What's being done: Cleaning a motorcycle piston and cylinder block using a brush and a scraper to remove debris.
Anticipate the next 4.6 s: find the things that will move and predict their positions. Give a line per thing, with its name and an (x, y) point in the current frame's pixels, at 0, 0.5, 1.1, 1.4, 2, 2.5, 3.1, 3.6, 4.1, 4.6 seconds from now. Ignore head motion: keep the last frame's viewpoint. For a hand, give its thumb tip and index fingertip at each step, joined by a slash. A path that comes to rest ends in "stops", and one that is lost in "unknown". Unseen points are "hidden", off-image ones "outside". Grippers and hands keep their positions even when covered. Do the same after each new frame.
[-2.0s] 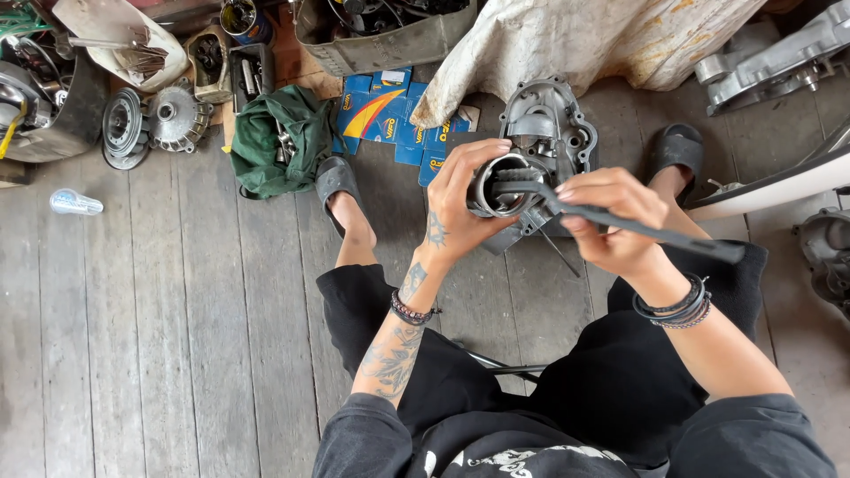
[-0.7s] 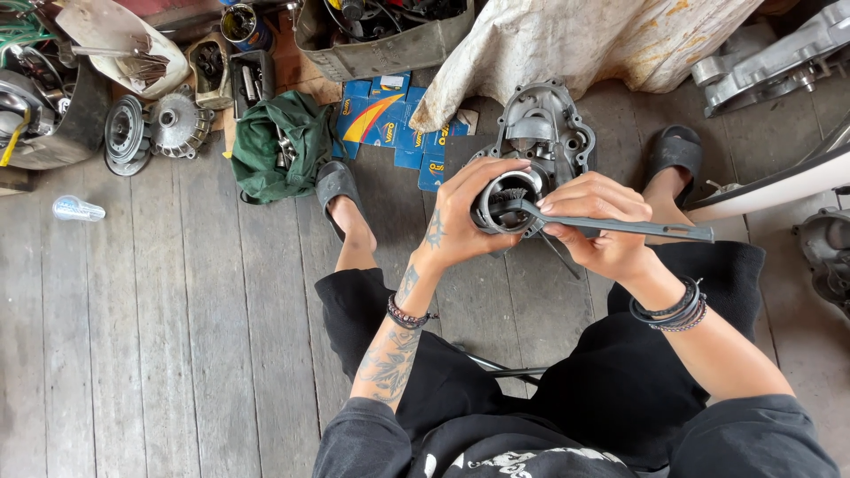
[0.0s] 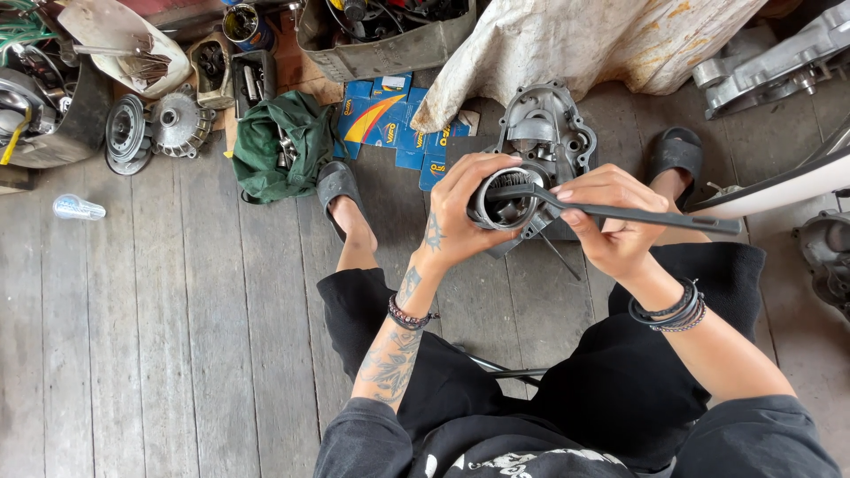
long dark gray cleaning brush: (612, 212) (617, 211) (611, 211) (620, 218) (631, 192) (624, 202) (624, 199) (622, 199) (626, 196) (627, 192)
left hand: (526, 210)/(518, 164) (531, 212)/(524, 165) (528, 209)/(518, 162) (531, 209)/(525, 165) (532, 199)/(530, 163) (534, 199)/(535, 168) (533, 197)/(535, 168) (531, 194)/(530, 165) stops
right hand: (563, 207)/(558, 199) (568, 208)/(563, 198) (560, 206)/(557, 198) (565, 214)/(563, 209) (586, 188)/(583, 194) (564, 197)/(575, 207) (569, 193)/(578, 202) (562, 198)/(571, 209) (568, 191)/(574, 202) (572, 187)/(575, 199)

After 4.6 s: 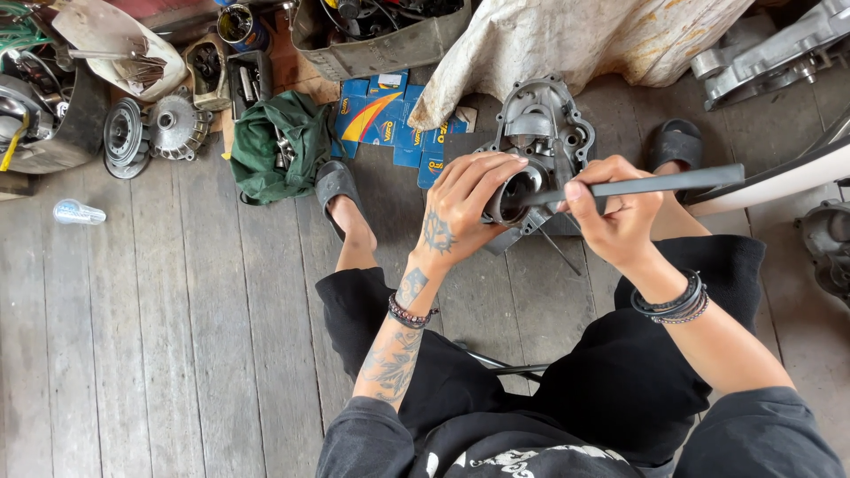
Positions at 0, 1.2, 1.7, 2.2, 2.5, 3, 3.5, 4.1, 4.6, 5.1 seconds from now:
long dark gray cleaning brush: (624, 187) (622, 172) (627, 170) (634, 173) (623, 174) (627, 176) (628, 180) (630, 188) (608, 205) (610, 202)
left hand: (528, 191)/(524, 161) (525, 208)/(518, 169) (522, 217)/(521, 171) (528, 217)/(518, 165) (524, 216)/(519, 167) (526, 224)/(523, 170) (525, 219)/(521, 168) (526, 207)/(511, 157) (527, 218)/(506, 160) (525, 216)/(506, 161)
right hand: (569, 183)/(572, 195) (578, 179)/(577, 192) (577, 170)/(585, 189) (592, 164)/(593, 182) (573, 170)/(575, 183) (575, 171)/(573, 192) (567, 176)/(563, 193) (585, 180)/(575, 179) (565, 199)/(557, 194) (567, 197)/(556, 196)

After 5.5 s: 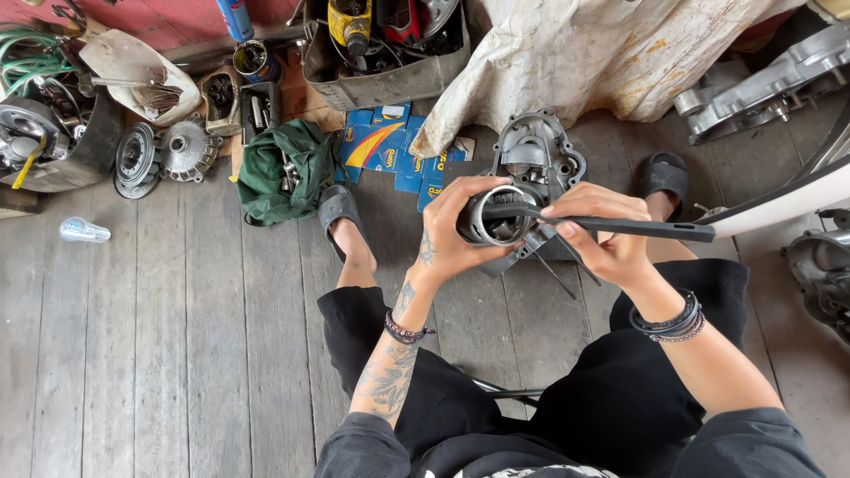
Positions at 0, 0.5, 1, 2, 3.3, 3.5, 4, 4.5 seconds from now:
long dark gray cleaning brush: (598, 224) (594, 222) (599, 220) (613, 199) (581, 217) (586, 214) (588, 216) (572, 223)
left hand: (521, 236)/(503, 185) (520, 234)/(499, 183) (521, 234)/(502, 185) (516, 234)/(514, 191) (513, 221)/(496, 175) stops
right hand: (559, 218)/(548, 216) (557, 218)/(546, 217) (563, 216)/(551, 214) (569, 200)/(561, 216) (529, 211)/(527, 204) (538, 208)/(539, 206) (538, 209)/(536, 207) (524, 215)/(524, 214)

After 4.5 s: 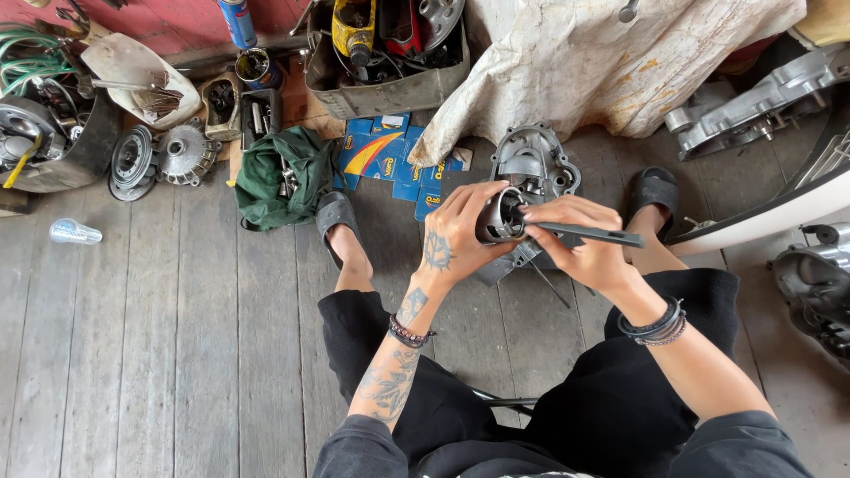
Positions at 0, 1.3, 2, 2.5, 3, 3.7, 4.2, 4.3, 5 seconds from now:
silver metal piston: (502, 216) (508, 215) (495, 214) (495, 220) (504, 222) (480, 204) (474, 206) (471, 207) (460, 175)
long dark gray cleaning brush: (574, 230) (601, 216) (615, 181) (614, 177) (588, 185) (620, 169) (615, 179) (606, 185) (542, 195)
left hand: (517, 232)/(509, 184) (512, 228)/(510, 183) (519, 236)/(498, 184) (523, 247)/(503, 187) (523, 244)/(513, 187) (510, 222)/(484, 170) (506, 212)/(481, 178) (495, 207)/(480, 181) (426, 163)/(451, 176)
right hand: (526, 221)/(527, 220) (559, 206)/(561, 208) (600, 177)/(592, 181) (606, 175)/(596, 173) (580, 181)/(574, 182) (627, 158)/(616, 166) (600, 184)/(598, 148) (600, 187)/(588, 154) (546, 216)/(559, 189)

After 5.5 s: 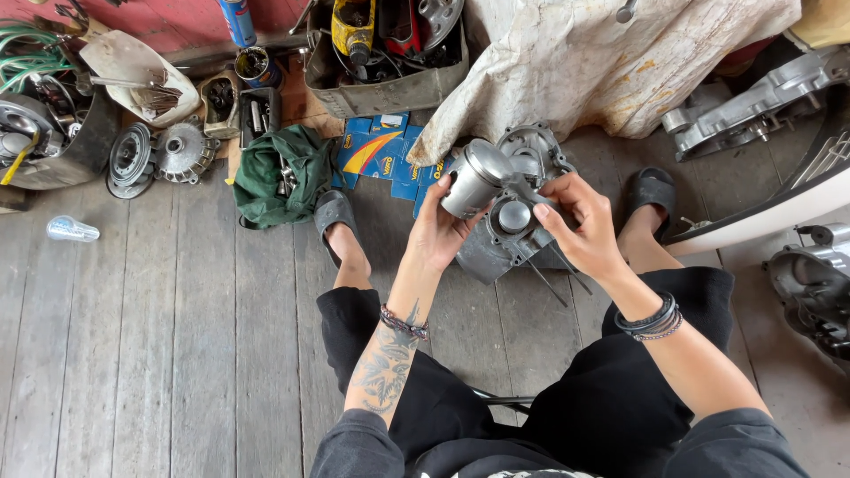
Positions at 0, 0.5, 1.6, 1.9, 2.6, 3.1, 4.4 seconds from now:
long dark gray cleaning brush: (538, 200) (536, 201) (533, 212) (530, 214) (530, 219) (530, 211) (525, 222)
left hand: (442, 174)/(460, 182) (459, 187)/(464, 191) (484, 214)/(474, 173) (453, 201)/(477, 166) (469, 202)/(470, 152) stops
right hand: (538, 205)/(538, 198) (542, 207)/(537, 232) (529, 211)/(534, 230) (525, 213)/(531, 230) (524, 215)/(538, 239) (529, 209)/(543, 236) (519, 220)/(532, 244)

